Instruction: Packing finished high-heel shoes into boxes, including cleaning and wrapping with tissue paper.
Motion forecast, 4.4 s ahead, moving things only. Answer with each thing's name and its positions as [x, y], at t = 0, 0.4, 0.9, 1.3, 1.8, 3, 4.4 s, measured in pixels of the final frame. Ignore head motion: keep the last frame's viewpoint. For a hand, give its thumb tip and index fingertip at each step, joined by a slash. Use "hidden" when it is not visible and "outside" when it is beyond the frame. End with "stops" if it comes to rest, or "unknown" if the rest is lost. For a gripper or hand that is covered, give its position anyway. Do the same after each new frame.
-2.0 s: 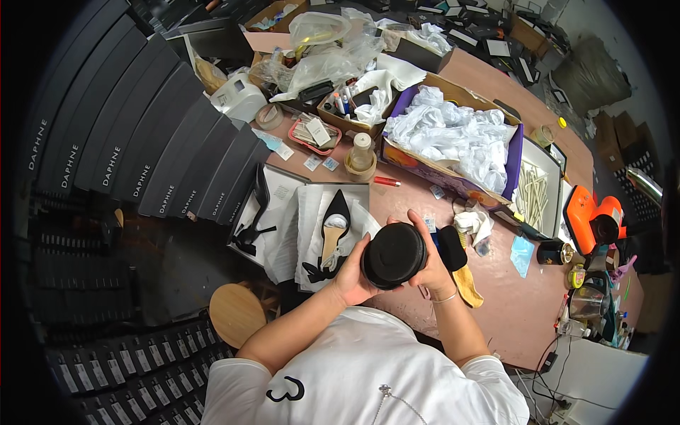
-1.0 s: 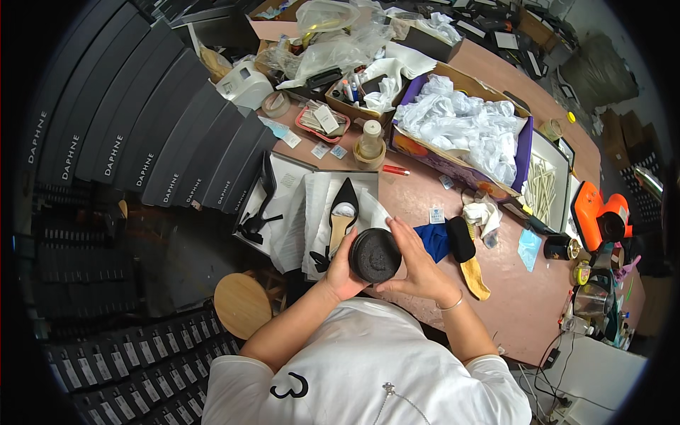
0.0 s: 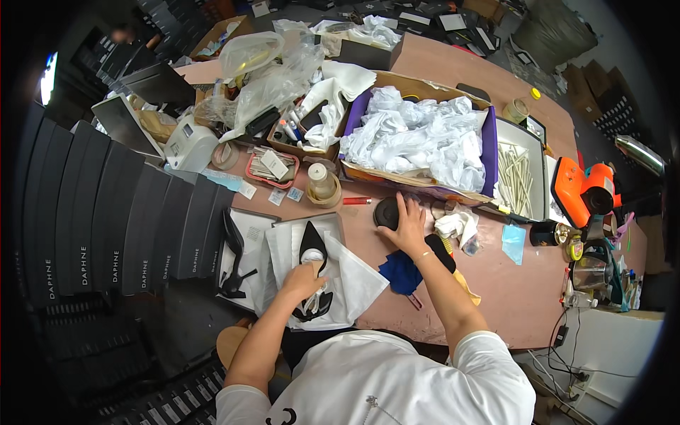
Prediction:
black high-heel shoe: [312, 266] [308, 266] [308, 301] [327, 306] [325, 323] [313, 313] [315, 270]
black high-heel shoe: [234, 255] [234, 255] [234, 255] [234, 255] [234, 255] [234, 255] [224, 269]
black polishing sponge: [441, 253] [436, 248] [430, 243] [435, 249] [338, 306] [342, 281] [348, 285]
left hand: [323, 280]/[309, 269] [308, 287]/[296, 260] [325, 319]/[328, 312] [340, 322]/[342, 317] [344, 339]/[344, 336] [315, 325]/[331, 324] [238, 285]/[239, 285]
right hand: [384, 228]/[404, 193] [446, 231]/[418, 224] [424, 256]/[430, 235] [438, 262]/[448, 238] [347, 319]/[341, 296] [341, 274]/[344, 266] [352, 282]/[347, 264]

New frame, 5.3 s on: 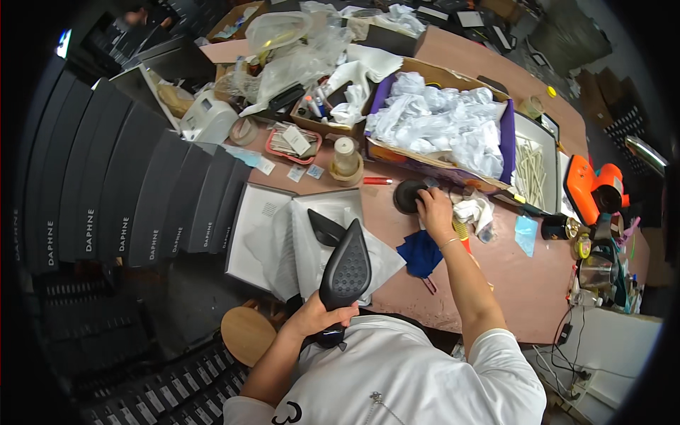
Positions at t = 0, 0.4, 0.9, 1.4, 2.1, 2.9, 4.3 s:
black high-heel shoe: [327, 229] [327, 229] [327, 229] [327, 229] [327, 229] hidden [475, 278]
black high-heel shoe: [343, 282] [348, 289] [318, 285] [299, 292] [261, 260] [298, 245] [257, 271]
black polishing sponge: [422, 200] [360, 265] [324, 312] [324, 316] [426, 249] [425, 227] [425, 227]
left hand: [354, 313]/[353, 308] [358, 318]/[357, 311] [295, 292]/[336, 286] [263, 271]/[299, 262] [261, 249]/[267, 238] [289, 273]/[296, 249] [318, 247]/[321, 226]
right hand: [419, 202]/[421, 193] [358, 271]/[358, 262] [329, 324]/[322, 320] [343, 333]/[329, 325] [374, 274]/[378, 244] [308, 279]/[323, 241] [446, 322]/[457, 305]

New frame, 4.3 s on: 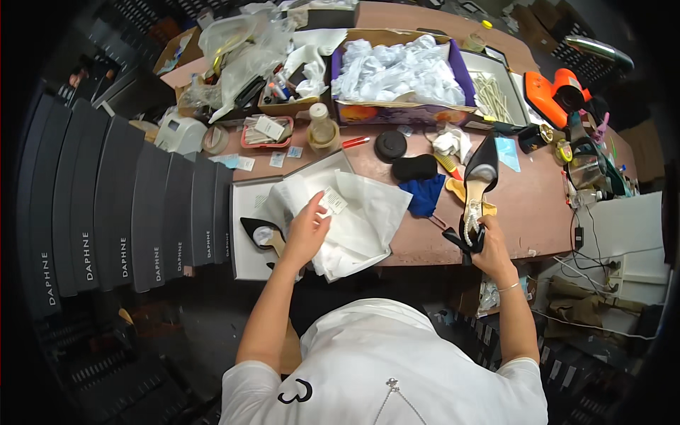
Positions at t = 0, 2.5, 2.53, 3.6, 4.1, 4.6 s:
black high-heel shoe: [476, 198] [441, 239] [440, 265] [429, 258] [423, 235] [323, 206]
white shoe dust bag: [367, 218] [356, 214] [353, 219] [387, 203] [419, 225] [321, 193]
white shoe dust bag: [306, 202] [306, 202] [306, 202] [306, 202] [306, 202] [276, 163]
left hand: [320, 216]/[317, 197] [350, 180]/[348, 174] [352, 183]/[352, 176] [413, 251]/[423, 232] [429, 314]/[447, 291] [348, 234]/[332, 217]
right hand: [466, 247]/[471, 226] [465, 279]/[452, 233] [468, 296]/[442, 250] [441, 246]/[408, 233] [409, 232]/[399, 207] [418, 245]/[387, 237]

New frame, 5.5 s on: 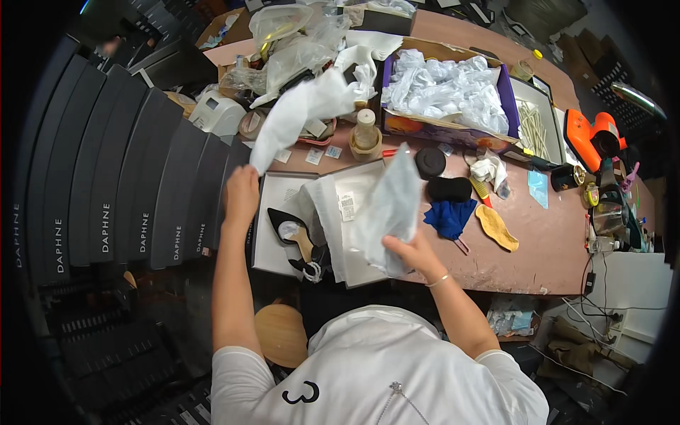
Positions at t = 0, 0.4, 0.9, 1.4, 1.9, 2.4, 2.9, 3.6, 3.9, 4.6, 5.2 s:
black high-heel shoe: [391, 212] [349, 232] [346, 223] [362, 226] [372, 229] [361, 225] [360, 221] [363, 217] [342, 219] hidden hidden
black high-heel shoe: [297, 241] [297, 241] [297, 241] [297, 241] [297, 241] [298, 249] [286, 243] [285, 204] stops
white shoe dust bag: [391, 212] [349, 232] [346, 223] [366, 232] [375, 233] [361, 225] [360, 221] [363, 217] [342, 219] hidden hidden
white shoe dust bag: [297, 115] [305, 151] stops
translucent ribbed wrapping sheet: [322, 223] [322, 223] [322, 223] [379, 199] [416, 208] [401, 211] [401, 211] [355, 217] [349, 222] [379, 217] [374, 218]
left hand: [257, 174]/[255, 166] [367, 261]/[373, 250] [362, 247]/[366, 244] [360, 246]/[373, 238] [369, 244]/[380, 239] [308, 254]/[303, 256] [293, 261]/[288, 255] [321, 263]/[332, 266] [320, 259]/[323, 261] [344, 275]/[341, 258] [388, 255]/[380, 222]
right hand: [385, 241]/[384, 230] [382, 223]/[390, 201] [387, 213]/[395, 190] [429, 188]/[430, 195] [452, 176]/[457, 170] [365, 250]/[373, 231] [365, 249]/[372, 238] [366, 246]/[370, 234] [359, 246]/[362, 234] [391, 247]/[394, 225] [433, 215]/[433, 208]

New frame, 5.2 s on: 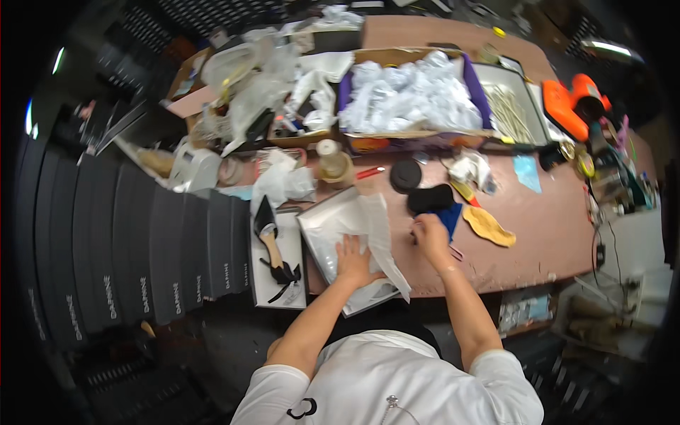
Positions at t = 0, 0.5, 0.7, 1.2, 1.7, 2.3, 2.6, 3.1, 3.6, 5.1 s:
black high-heel shoe: [272, 244] [275, 242] [270, 252] [284, 285] [283, 287] [301, 263] [345, 269] [326, 306] [346, 319] [332, 305]
white shoe dust bag: [282, 183] [282, 183] [282, 183] [282, 183] [282, 183] [282, 183] [278, 192] [279, 213] [303, 247] [329, 301]
small blue-and-white desiccant packet: [414, 236] [355, 242] stops
left hand: [381, 274]/[368, 243] [281, 254]/[278, 251] [273, 256]/[280, 253] [295, 283]/[304, 278] [299, 288]/[304, 282] [313, 305]/[316, 289] [314, 195]/[307, 188] [269, 224]/[270, 219] [290, 276]/[290, 266] [365, 338]/[374, 325]
right hand: [417, 228]/[416, 221] [339, 296]/[337, 291] [338, 314]/[337, 307] [314, 317]/[284, 305] [317, 342]/[299, 278] [334, 322]/[316, 273] [374, 326]/[358, 281] [370, 333]/[339, 300] [379, 322]/[354, 295] [335, 290]/[322, 272]

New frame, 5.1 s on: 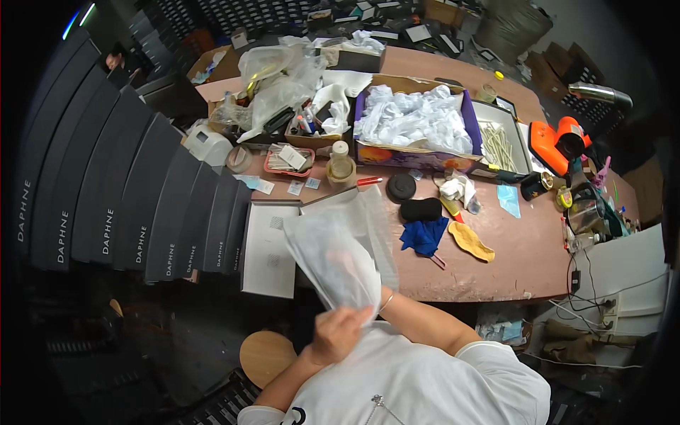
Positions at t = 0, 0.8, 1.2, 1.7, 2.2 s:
black high-heel shoe: [338, 266] [306, 281] [334, 228] [332, 235] [332, 235]
white shoe dust bag: [335, 263] [305, 283] [334, 228] [332, 235] [332, 235]
translucent ribbed wrapping sheet: [367, 225] [367, 225] [354, 222] [341, 240] [324, 230]
dark shoebox lid with white interior: [271, 248] [271, 248] [271, 248] [269, 248] [379, 237]
left hand: [356, 319]/[367, 303] [273, 302]/[258, 264] [353, 239]/[346, 240] [296, 277]/[285, 275] [350, 290]/[343, 274]
right hand: [331, 270]/[320, 253] [359, 293]/[344, 265] [351, 258]/[363, 236] [353, 283]/[353, 250] [403, 250]/[405, 238]

